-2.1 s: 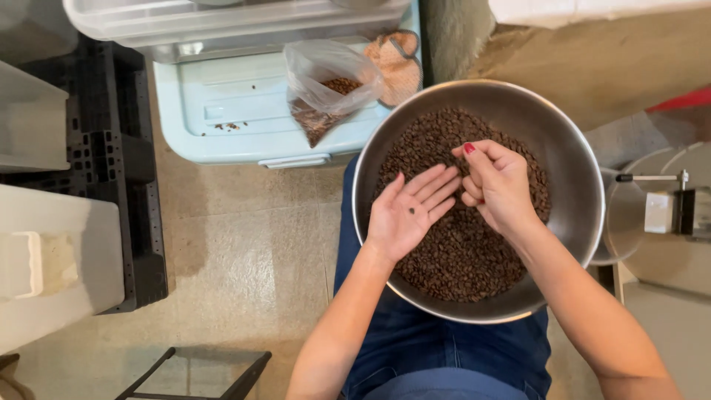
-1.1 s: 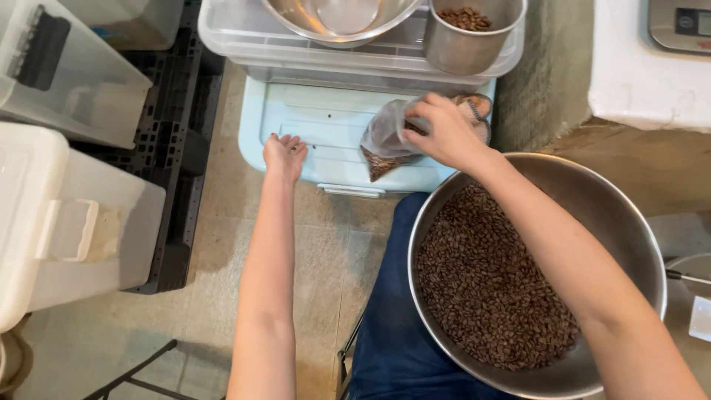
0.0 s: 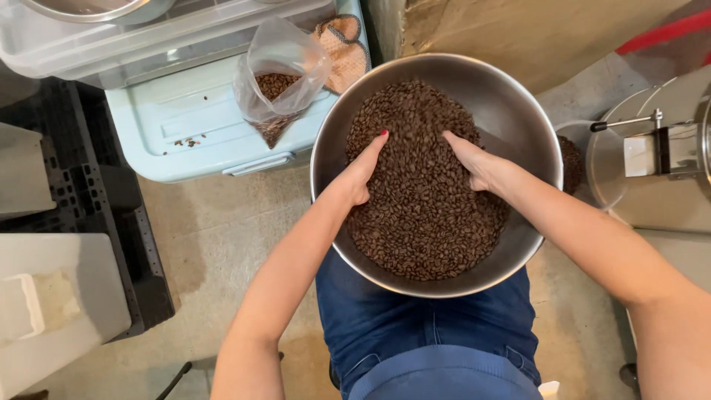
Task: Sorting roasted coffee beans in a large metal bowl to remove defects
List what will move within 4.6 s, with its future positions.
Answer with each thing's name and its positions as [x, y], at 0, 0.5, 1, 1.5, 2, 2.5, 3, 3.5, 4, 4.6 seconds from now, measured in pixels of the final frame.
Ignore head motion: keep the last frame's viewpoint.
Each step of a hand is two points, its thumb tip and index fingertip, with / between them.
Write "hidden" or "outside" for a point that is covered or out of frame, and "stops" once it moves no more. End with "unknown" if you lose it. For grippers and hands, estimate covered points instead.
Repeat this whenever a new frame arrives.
left hand: [397, 123]/[383, 146] [388, 141]/[384, 153] [372, 145]/[361, 154] [370, 151]/[365, 153] [372, 148]/[365, 153] [381, 141]/[369, 152] [380, 138]/[368, 152] [379, 144]/[368, 153] [382, 139]/[373, 151] [385, 138]/[375, 151]
right hand: [426, 125]/[432, 146] [428, 140]/[421, 142] [452, 157]/[438, 152] [424, 159]/[415, 151] [442, 143]/[428, 139] [410, 170]/[401, 165] [425, 163]/[409, 172] [396, 176]/[387, 178] [429, 173]/[413, 180] [408, 196]/[399, 187]

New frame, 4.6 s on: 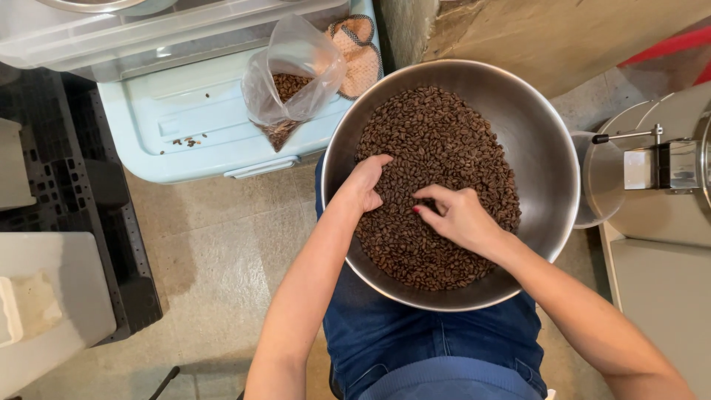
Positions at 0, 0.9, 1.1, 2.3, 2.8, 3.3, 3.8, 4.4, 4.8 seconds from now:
left hand: [407, 149]/[392, 160] [440, 180]/[427, 176] [449, 183]/[442, 175] [429, 168]/[414, 138] [392, 151]/[374, 154] [387, 149]/[372, 153] [390, 153]/[381, 157] stops
right hand: [424, 208]/[415, 197] [500, 208]/[489, 213] [556, 219]/[549, 224] [528, 183]/[519, 177] [491, 193]/[479, 187] [465, 227]/[454, 218] [455, 201]/[441, 195] [446, 193]/[440, 189] [450, 185]/[448, 190]

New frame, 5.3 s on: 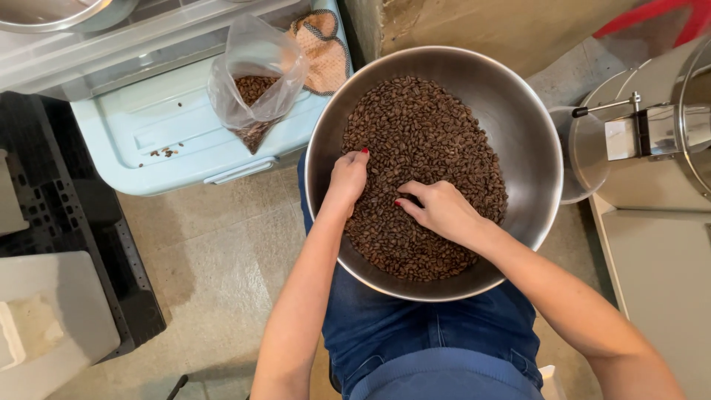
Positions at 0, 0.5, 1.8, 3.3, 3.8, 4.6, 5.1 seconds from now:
left hand: [367, 147]/[362, 152] [367, 148]/[362, 153] [373, 150]/[366, 155] [363, 136]/[347, 147] stops
right hand: [404, 200]/[398, 193] [402, 199]/[397, 194] [419, 195]/[411, 200] [447, 155]/[440, 147] [446, 151]/[438, 145] [443, 197]/[432, 207] [431, 206]/[423, 203]

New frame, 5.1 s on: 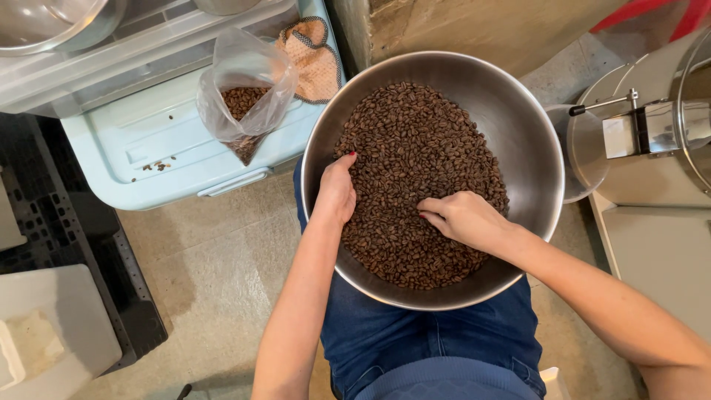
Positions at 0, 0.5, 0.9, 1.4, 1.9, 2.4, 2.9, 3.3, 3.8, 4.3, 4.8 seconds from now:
left hand: [356, 153]/[344, 160] [356, 153]/[345, 159] [355, 155]/[344, 161] [362, 145]/[350, 150] [361, 145]/[349, 150] [387, 161]/[374, 166] [391, 171]/[378, 178] [389, 170]/[380, 178] [397, 169]/[380, 180] [387, 149]/[371, 173] [365, 174]/[383, 167]
right hand: [429, 214]/[421, 211] [449, 197]/[436, 211] [426, 212]/[421, 214] [404, 206]/[397, 205] [399, 201]/[396, 201] [430, 194]/[420, 206] [429, 228]/[416, 226] [417, 232]/[414, 231] [439, 209]/[433, 223] [444, 198]/[438, 213] [456, 186]/[450, 176]

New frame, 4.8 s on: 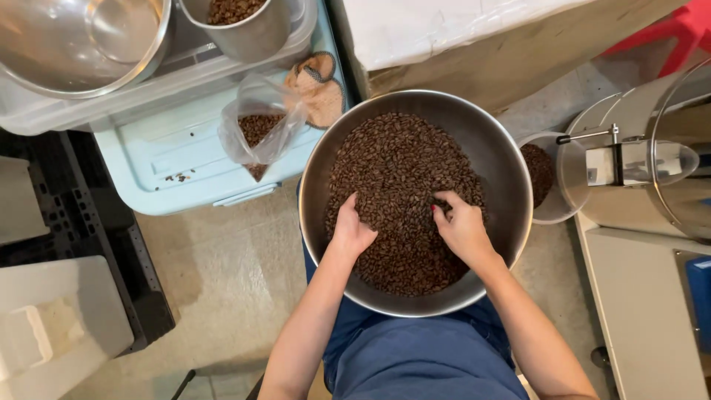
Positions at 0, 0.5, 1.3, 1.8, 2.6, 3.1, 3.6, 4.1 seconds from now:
left hand: [362, 193]/[378, 187] [359, 184]/[376, 179] [358, 180]/[375, 178] [358, 182]/[374, 180] [359, 183]/[375, 185] [362, 181]/[378, 184] [347, 178]/[353, 179] [347, 181]/[352, 184]
right hand: [441, 209]/[436, 199] [425, 185]/[416, 181] [385, 201]/[374, 192] [386, 197]/[377, 196] [369, 193]/[363, 187] [384, 187]/[377, 196] [441, 161]/[430, 155] [415, 157]/[412, 154]

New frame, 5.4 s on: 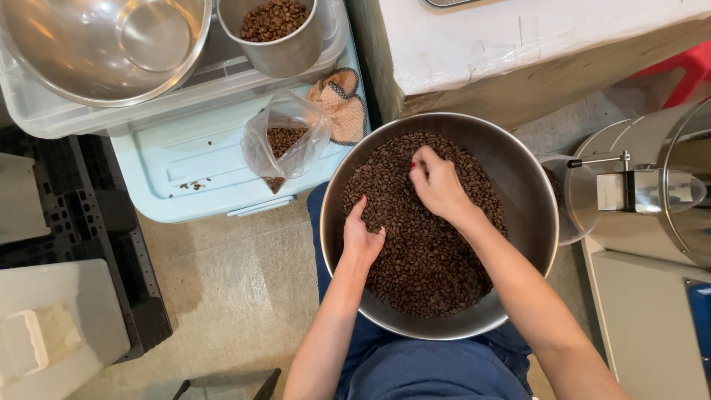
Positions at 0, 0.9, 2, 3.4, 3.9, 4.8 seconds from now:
left hand: [368, 191]/[376, 195] [367, 191]/[377, 193] [368, 193]/[375, 197] [368, 197]/[373, 203] [367, 216]/[369, 196] [388, 176]/[383, 192]
right hand: [417, 168]/[411, 168] [398, 170]/[392, 163] [413, 169]/[401, 178] [309, 123]/[304, 131] [379, 171]/[376, 162] [424, 269]/[416, 255]

